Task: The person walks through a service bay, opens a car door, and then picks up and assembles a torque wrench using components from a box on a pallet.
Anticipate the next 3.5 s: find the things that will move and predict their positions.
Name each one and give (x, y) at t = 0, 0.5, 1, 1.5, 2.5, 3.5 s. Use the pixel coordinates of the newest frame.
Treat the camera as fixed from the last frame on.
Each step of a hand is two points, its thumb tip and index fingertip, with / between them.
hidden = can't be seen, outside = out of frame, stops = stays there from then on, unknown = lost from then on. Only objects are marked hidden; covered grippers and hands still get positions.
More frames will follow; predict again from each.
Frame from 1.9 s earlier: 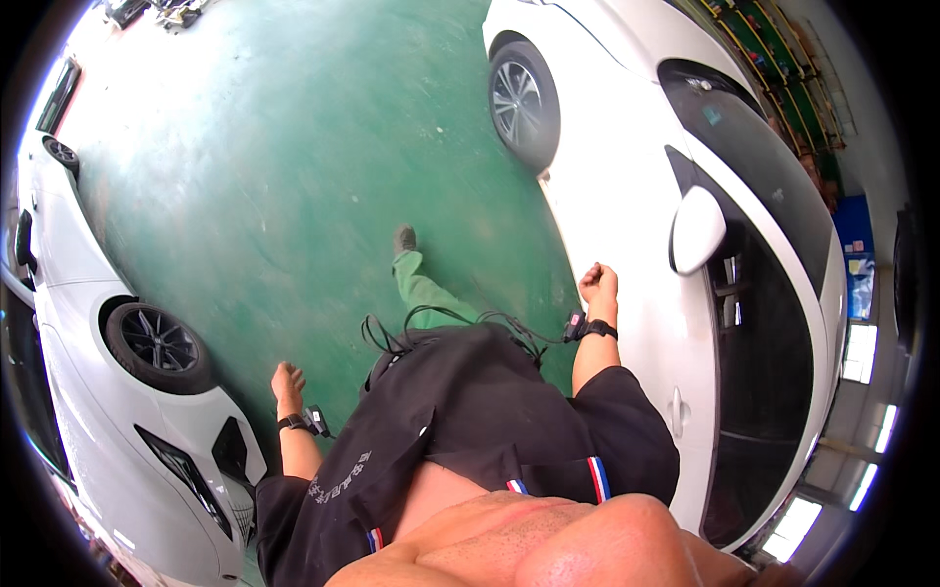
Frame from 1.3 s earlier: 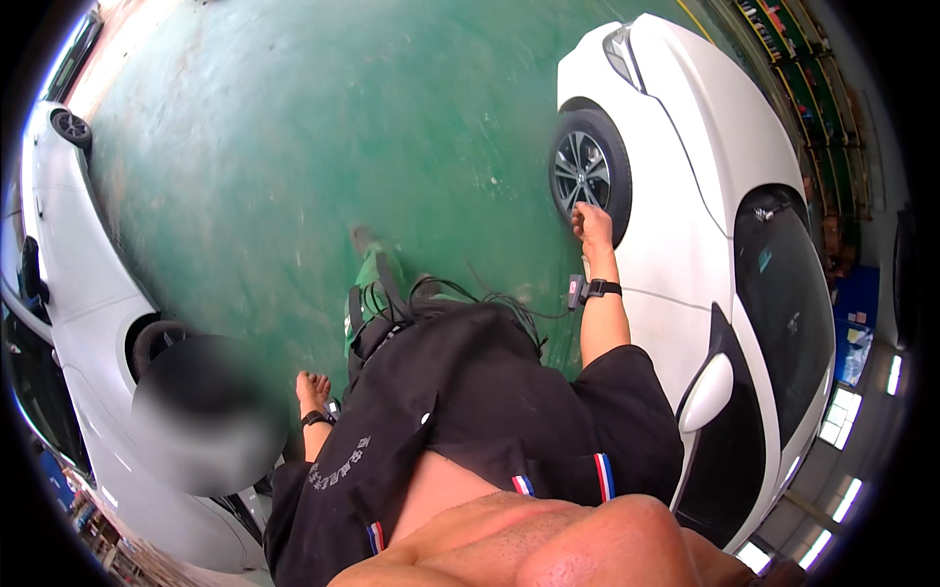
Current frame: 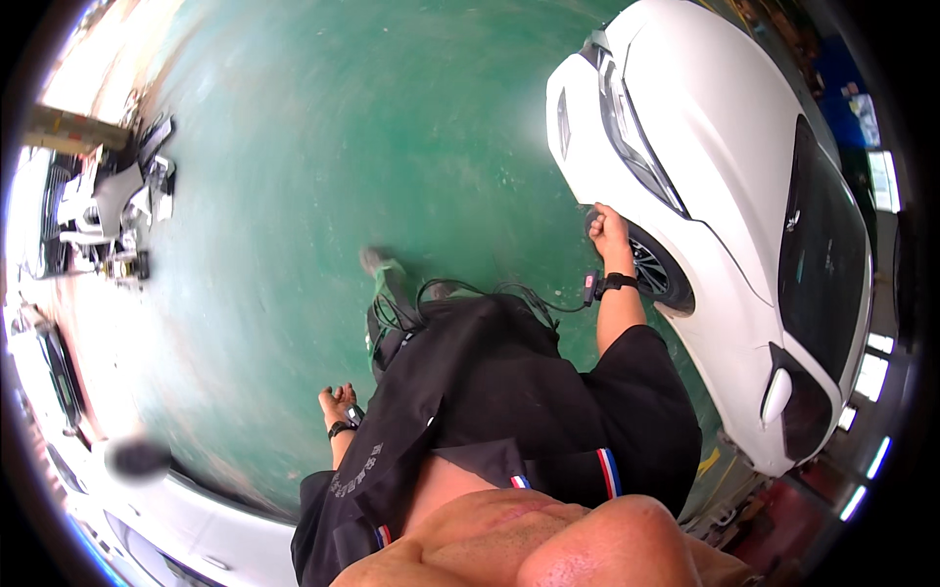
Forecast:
left hand: (324, 388)/(337, 387) (254, 218)/(259, 225) (285, 100)/(282, 110) (301, 30)/(304, 34) outside outside
right hand: (598, 204)/(602, 211) (575, 273)/(575, 271) (550, 157)/(548, 154) (561, 27)/(558, 28) outside outside

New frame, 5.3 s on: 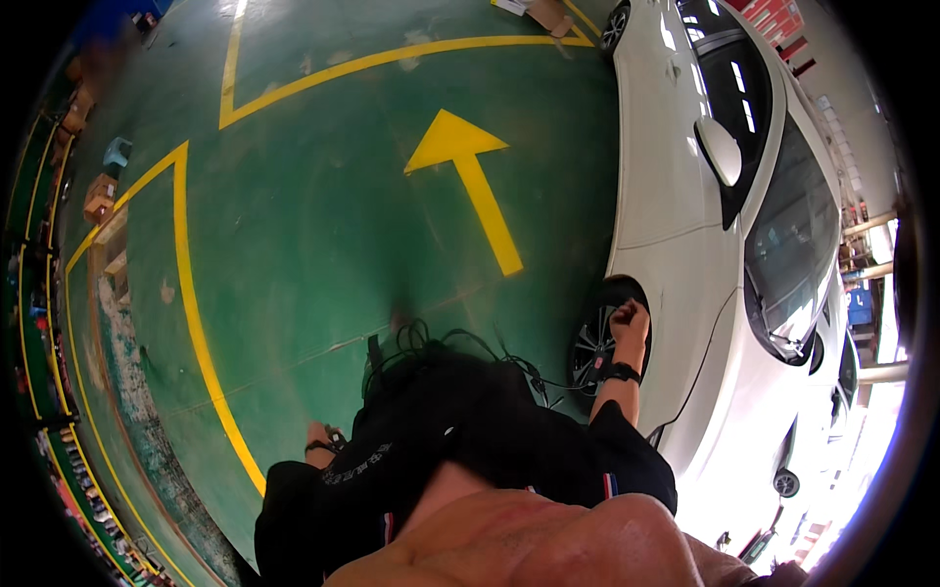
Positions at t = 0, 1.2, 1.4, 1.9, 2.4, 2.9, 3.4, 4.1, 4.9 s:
left hand: (327, 428)/(324, 434) (337, 102)/(337, 108) (361, 36)/(360, 41) (373, 16)/(375, 23) outside outside outside outside outside
right hand: (633, 300)/(633, 302) (599, 97)/(598, 96) (590, 110)/(593, 111) (579, 35)/(579, 34) (563, 5)/(562, 3) (561, 1)/outside outside outside outside

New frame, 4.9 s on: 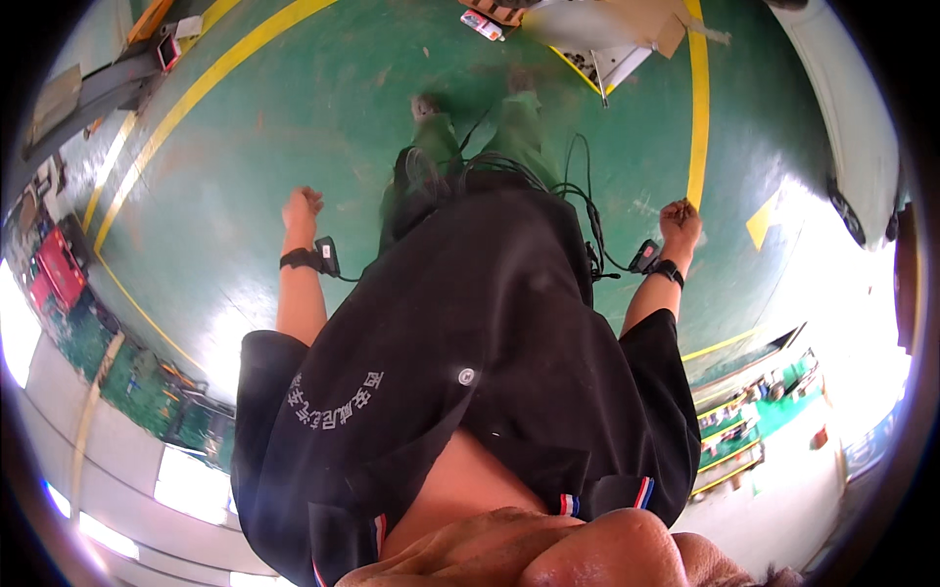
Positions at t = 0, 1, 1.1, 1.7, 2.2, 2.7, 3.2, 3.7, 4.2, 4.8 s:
left hand: (306, 188)/(311, 189) (293, 156)/(300, 159) (294, 157)/(300, 161) (299, 157)/(306, 160) (306, 177)/(306, 181) (292, 207)/(300, 206) (294, 171)/(302, 173) (299, 63)/(309, 67) (337, 13)/(344, 20) (305, 100)/(313, 104)
right hand: (688, 201)/(688, 202) (632, 274)/(633, 278) (633, 273)/(634, 277) (645, 266)/(647, 269) (643, 258)/(645, 261) (643, 239)/(643, 241) (670, 201)/(670, 200) (697, 187)/(697, 186) (652, 292)/(652, 295) (727, 204)/(724, 204)

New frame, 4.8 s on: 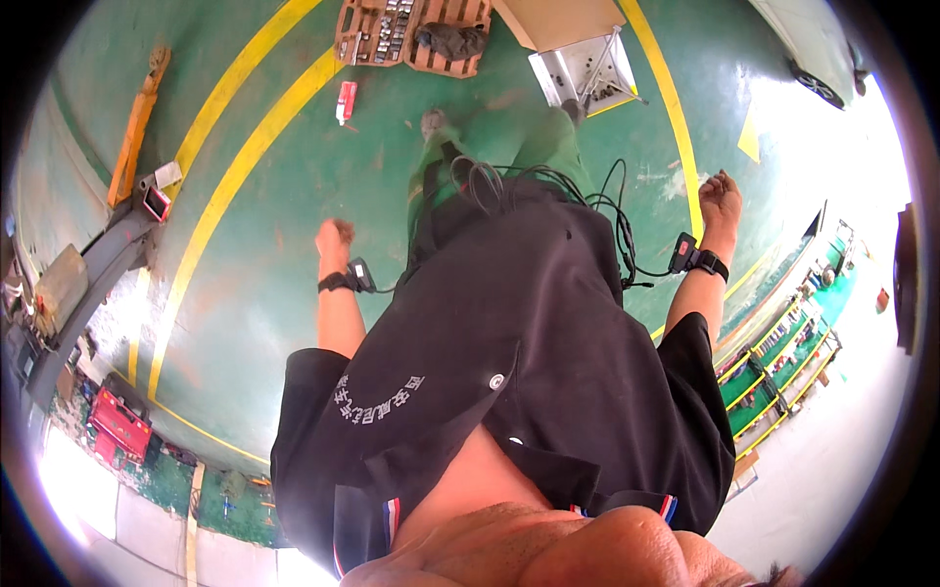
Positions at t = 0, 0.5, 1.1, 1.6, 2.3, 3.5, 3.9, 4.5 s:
open cardboard box with white and yellow tray: (573, 51) (573, 51) (573, 51) (546, 73) (591, 125) (583, 85) (580, 90) (582, 94)
ratchet wrench with black grip: hidden hidden (601, 88) (601, 88) (601, 141) hidden hidden hidden
left hand: (334, 220)/(343, 221) (360, 150)/(365, 155) (516, 51)/(507, 60) (499, 29)/(493, 29) (573, 108)/(572, 104) (522, 97)/(514, 95) (482, 114)/(479, 113) (420, 135)/(421, 135)
right hand: (723, 172)/(720, 172) (701, 183)/(697, 180) (607, 149)/(606, 151) (588, 108)/(585, 114) (582, 187)/(580, 191) (585, 113)/(580, 113) (586, 127)/(582, 127) (557, 112)/(553, 113)

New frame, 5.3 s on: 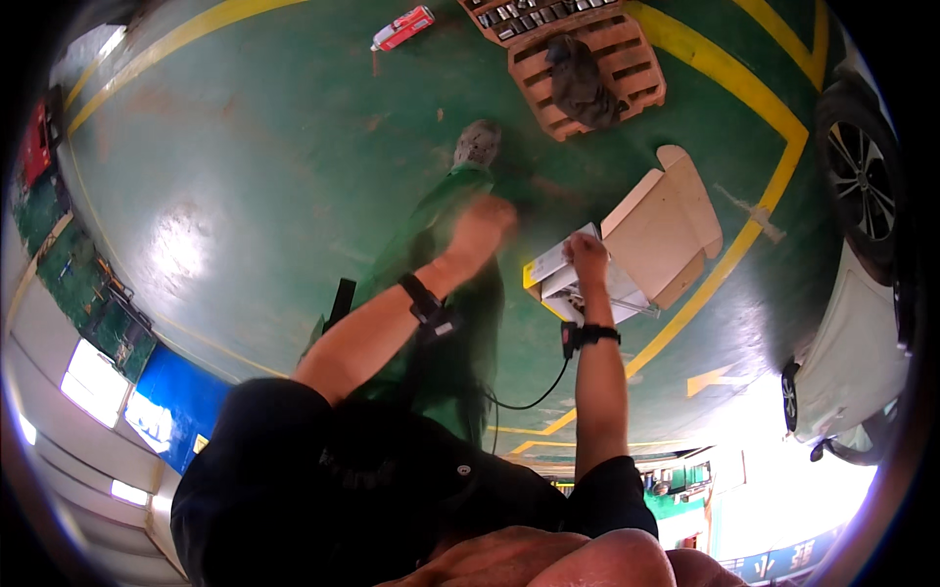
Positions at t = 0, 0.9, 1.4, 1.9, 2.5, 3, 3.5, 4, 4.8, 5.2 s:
orange socket set case: (570, 47) (580, 74) (556, 111) (565, 123) (562, 125) (598, 162) stops
dark cloth rag: (582, 84) (582, 84) (576, 159) (577, 171) (598, 154) stops
left hand: (506, 220)/(509, 217) (539, 183)/(544, 185) (538, 189)/(542, 192) (550, 201)/(553, 205) (557, 210)/(559, 214) (554, 231)/(555, 234) (547, 271)/(545, 274) stops
right hand: (577, 235)/(572, 236) (565, 130)/(565, 133) (547, 207)/(552, 211) (550, 212)/(550, 221) (584, 204)/(589, 208) (543, 250)/(541, 246) (510, 290)/(506, 285) (545, 296)/(544, 299) (547, 279)/(544, 282) (554, 290)/(547, 290)

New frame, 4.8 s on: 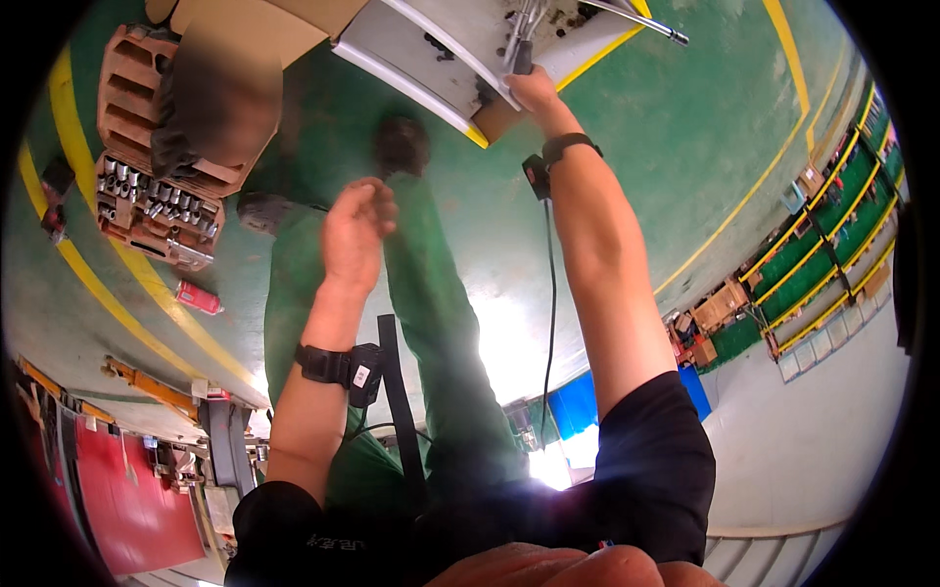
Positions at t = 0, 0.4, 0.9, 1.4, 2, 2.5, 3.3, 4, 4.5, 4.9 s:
ratchet wrench with black grip: (526, 44) (527, 46) (440, 86) (475, 52) (497, 65) stops
chrome socket: hidden hidden (519, 27) (519, 27) (519, 27) (512, 34) (351, 171) (371, 192) (346, 206) (303, 251)
left hand: (364, 189)/(376, 187) (370, 185)/(382, 185) (374, 187)/(385, 183) (374, 184)/(383, 179) (351, 184)/(364, 182) (335, 189)/(348, 188) (375, 170)/(393, 160) (391, 180)/(394, 180) (411, 194)/(405, 189) (422, 207)/(418, 215)
right hand: (505, 76)/(519, 75) (511, 82)/(516, 90) (440, 139)/(461, 134) (494, 92)/(503, 87) (529, 47)/(546, 29) (517, 48)/(529, 38) (387, 200)/(392, 181) (411, 169)/(415, 177) (418, 165)/(427, 183) (414, 159)/(423, 181)

